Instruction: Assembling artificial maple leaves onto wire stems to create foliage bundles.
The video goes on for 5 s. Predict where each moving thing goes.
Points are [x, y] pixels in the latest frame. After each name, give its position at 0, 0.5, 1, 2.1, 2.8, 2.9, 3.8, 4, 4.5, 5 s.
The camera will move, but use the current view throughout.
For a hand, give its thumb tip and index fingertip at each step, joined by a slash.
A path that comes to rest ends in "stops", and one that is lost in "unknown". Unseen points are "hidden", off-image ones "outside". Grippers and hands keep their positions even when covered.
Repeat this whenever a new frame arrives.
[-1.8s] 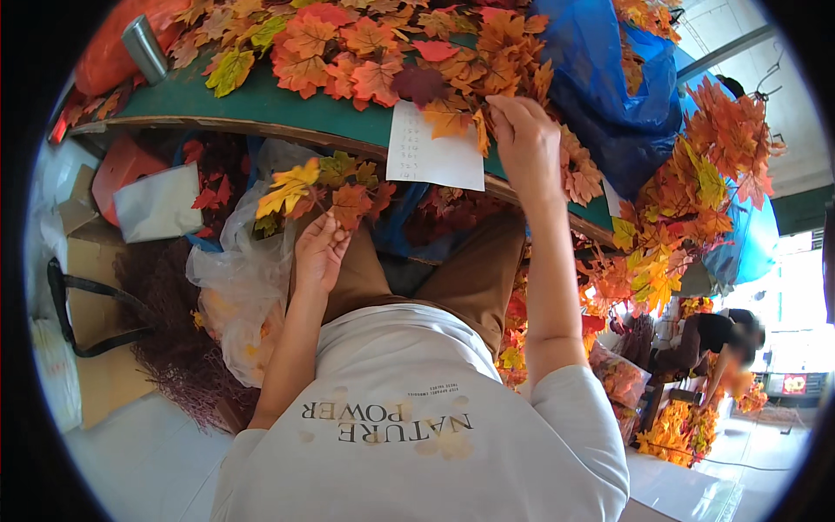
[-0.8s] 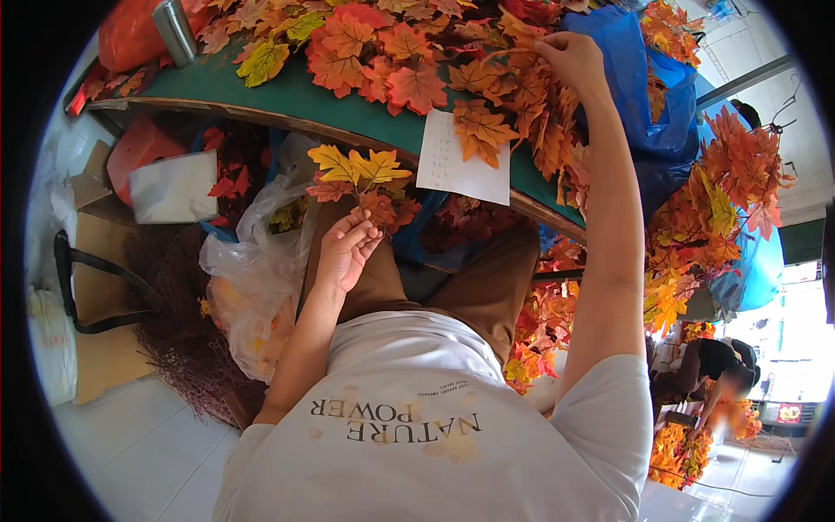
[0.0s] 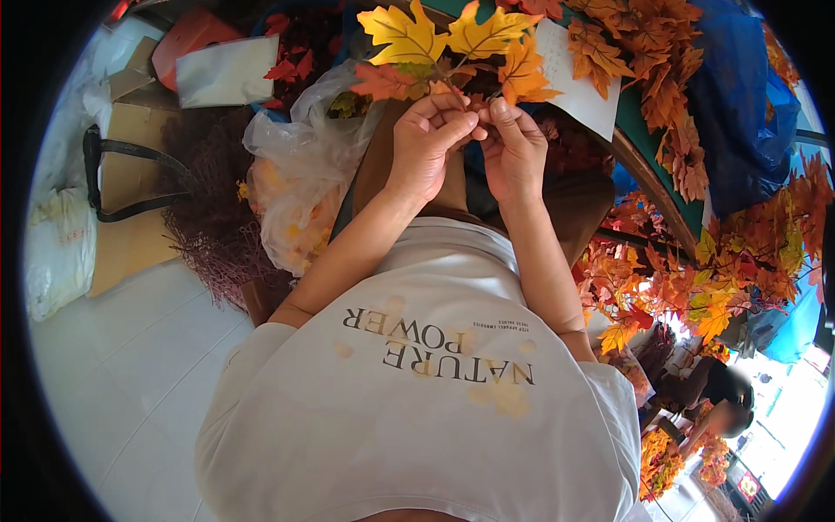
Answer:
wire stem with artificial maple leaves: [437, 55] [439, 62] [439, 65] [440, 66] [430, 66] [429, 67] [428, 75] [428, 75] [431, 75] [449, 65]
orange maple leaf sprig: [522, 73] [513, 79] [505, 76] [506, 78] [503, 88] [504, 90] [499, 90] [500, 89] [500, 92] [514, 89]
left hand: [468, 115]/[464, 103] [473, 119]/[472, 105] [473, 119]/[471, 105] [475, 121]/[475, 108] [465, 116]/[461, 110] [467, 117]/[462, 112] [475, 125]/[469, 117] [476, 124]/[471, 117] [478, 125]/[472, 119] [488, 134]/[488, 120]
right hand: [503, 104]/[497, 106] [498, 105]/[488, 109] [497, 106]/[486, 109] [497, 109]/[487, 116] [485, 121]/[479, 127] [486, 121]/[481, 128] [502, 119]/[486, 123] [501, 120]/[489, 126] [501, 122]/[490, 133] [515, 122]/[501, 122]

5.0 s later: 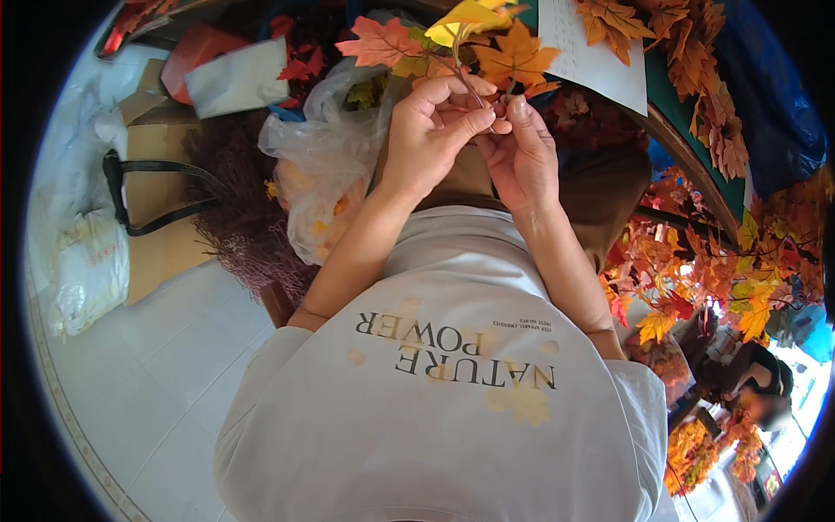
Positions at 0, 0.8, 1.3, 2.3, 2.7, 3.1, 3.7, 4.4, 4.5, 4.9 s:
wire stem with artificial maple leaves: [437, 46] [602, 115] [579, 111] [560, 105] [539, 90] [523, 91] [367, 66] [355, 111] [353, 108] [368, 98]
orange maple leaf sprig: [518, 63] [650, 127] [630, 138] [631, 141] [633, 147] [626, 165] [464, 38] [386, 53] [381, 47] [375, 53]
left hand: [493, 116]/[491, 100] [620, 211]/[620, 179] [605, 189]/[601, 162] [590, 176]/[589, 154] [572, 173]/[574, 149] [560, 174]/[561, 160] [427, 71]/[423, 57] [454, 89]/[451, 78] [448, 82]/[445, 71] [429, 80]/[434, 73]
right hand: [524, 100]/[509, 101] [641, 173]/[626, 170] [626, 166]/[610, 166] [609, 164]/[598, 161] [587, 170]/[592, 163] [572, 175]/[579, 164] [511, 123]/[504, 104] [459, 68]/[451, 48] [447, 64]/[441, 48] outside

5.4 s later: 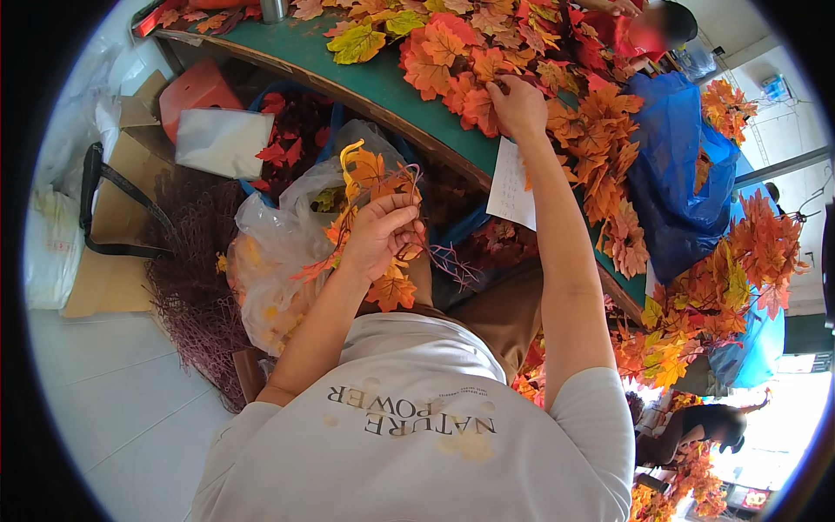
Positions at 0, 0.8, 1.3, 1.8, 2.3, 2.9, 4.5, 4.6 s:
wire stem with artificial maple leaves: [361, 209] [364, 206] [351, 217] [352, 229] [352, 227] [356, 222] [440, 169] [422, 173]
orange maple leaf sprig: [374, 174] [381, 173] [368, 170] [371, 173] [379, 169] [391, 169] hidden hidden
coral-red maple leaf sprig: [476, 104] [509, 128] [528, 89] [451, 175] [450, 173] [461, 196] [527, 148] [511, 150]
left hand: [412, 206]/[416, 202] [418, 205]/[423, 201] [424, 204]/[425, 190] [435, 219]/[434, 195] [433, 220]/[434, 194] [432, 219]/[435, 195] [352, 286]/[339, 261] [373, 305]/[362, 276]
right hand: [493, 83]/[504, 77] [527, 94]/[532, 96] [566, 84]/[558, 77] [458, 202]/[459, 196] [455, 205]/[455, 200] [453, 216]/[458, 201] [497, 187]/[482, 189] [481, 190]/[464, 191]

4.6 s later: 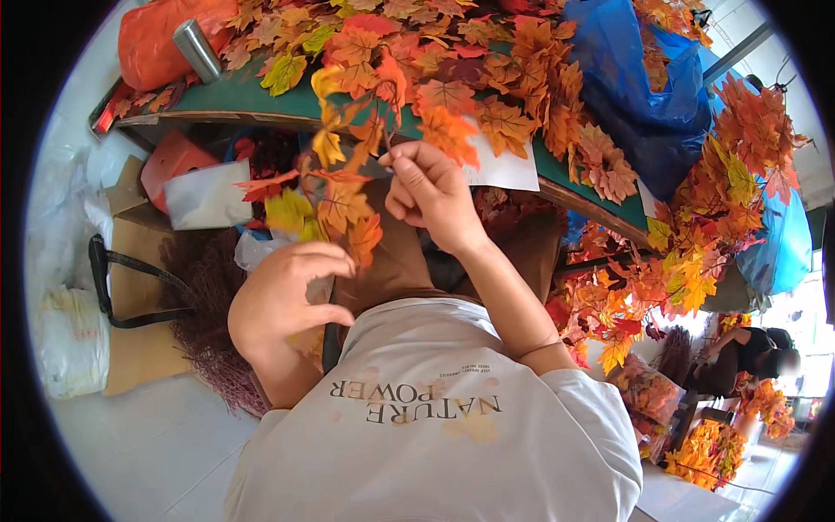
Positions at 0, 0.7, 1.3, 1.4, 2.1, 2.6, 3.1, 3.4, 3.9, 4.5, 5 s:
wire stem with artificial maple leaves: [342, 163] [328, 172] [211, 247] [211, 252] [286, 195] [311, 215] [321, 230] [323, 221] [335, 222] stops
coral-red maple leaf sprig: [423, 111] [382, 154] [212, 166] [211, 170] [330, 142] [363, 152] [358, 158] [344, 165] [369, 177] [380, 163] [383, 170]
red and burgundy maple leaf sprig: [463, 60] [463, 60] [463, 60] [463, 60] [462, 56] [453, 100] [446, 228] [435, 230] [469, 210] [467, 192] [461, 199]
left hand: [345, 296]/[329, 273] [354, 198]/[364, 193] [222, 208]/[225, 204] [221, 208]/[225, 205] [319, 190]/[322, 168] [365, 197]/[369, 176] [396, 205]/[397, 193] [398, 218]/[396, 200] [404, 218]/[405, 201] [425, 218]/[423, 204] [427, 223]/[425, 208]
right hand: [401, 157]/[388, 165] [374, 200]/[370, 198] [408, 249]/[402, 220] [432, 262]/[427, 228] [478, 62]/[476, 39] [460, 107]/[459, 106] [401, 234]/[409, 212] [392, 233]/[407, 221] [465, 221]/[461, 199] [457, 205]/[449, 198] [448, 216]/[442, 205]

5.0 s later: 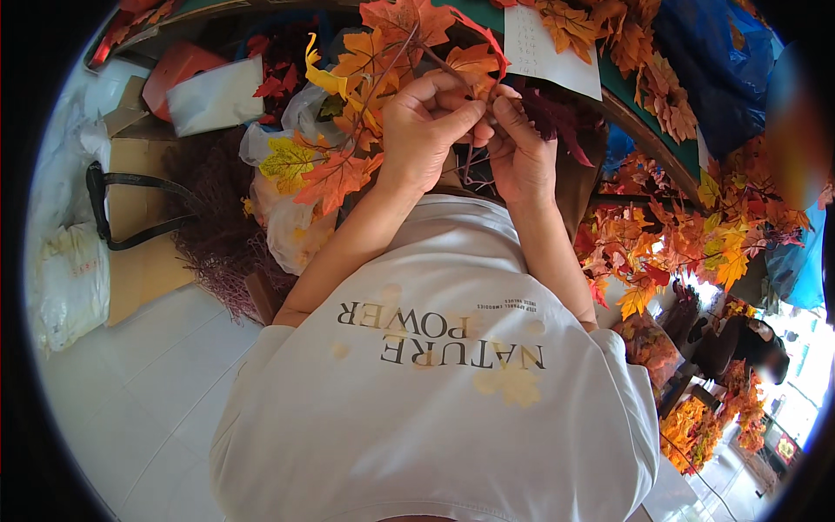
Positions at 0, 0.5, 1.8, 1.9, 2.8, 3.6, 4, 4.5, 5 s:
wire stem with artificial maple leaves: [365, 98] [365, 106] [358, 127] [351, 123] [332, 118] [349, 100] [348, 124] [353, 130] [367, 129]
red and burgundy maple leaf sprig: [522, 86] [509, 85] [376, 54] [345, 57] [341, 49] [353, 45] [375, 43] [390, 52] [408, 56]
left hand: [479, 104]/[478, 87] [480, 104]/[478, 86] [441, 82]/[444, 81] [422, 74]/[425, 71] [380, 74]/[388, 73] [388, 72]/[398, 69] [440, 86]/[440, 80] [465, 97]/[462, 91] [484, 109]/[485, 105]
right hand: [504, 102]/[498, 88] [498, 108]/[502, 92] [454, 103]/[452, 80] [455, 101]/[453, 75] [577, 2]/outside [646, 11]/outside [678, 95]/[676, 89] [687, 99]/[683, 91] [691, 100]/[693, 92]

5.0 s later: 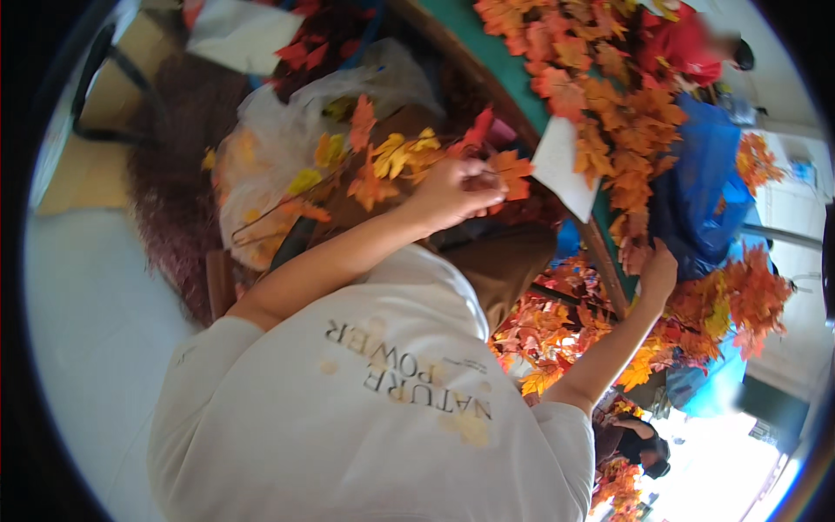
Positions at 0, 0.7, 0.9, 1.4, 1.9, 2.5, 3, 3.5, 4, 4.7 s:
wire stem with artificial maple leaves: [391, 159] [389, 157] [397, 161] [398, 166] [385, 187] [413, 138] [521, 101] [580, 119] [511, 34] [417, 95]
red and burgundy maple leaf sprig: [485, 133] [510, 166] [520, 170] [526, 172] [518, 225] [509, 250] [503, 267] [538, 256] [414, 132] [496, 164]
left hand: [501, 196]/[500, 191] [484, 203]/[484, 195] [488, 211]/[494, 203] [503, 216]/[499, 213] [483, 259]/[484, 255] [473, 297]/[479, 288] [471, 292]/[483, 293] [450, 274]/[456, 266] [378, 173]/[379, 171] [463, 222]/[466, 224]
right hand: [653, 242]/[657, 236] [578, 84]/[580, 69] [572, 83]/[573, 70] [577, 72]/[588, 62] [389, 148]/[373, 137] [394, 64]/[386, 50] outside [665, 28]/[659, 16] outside outside

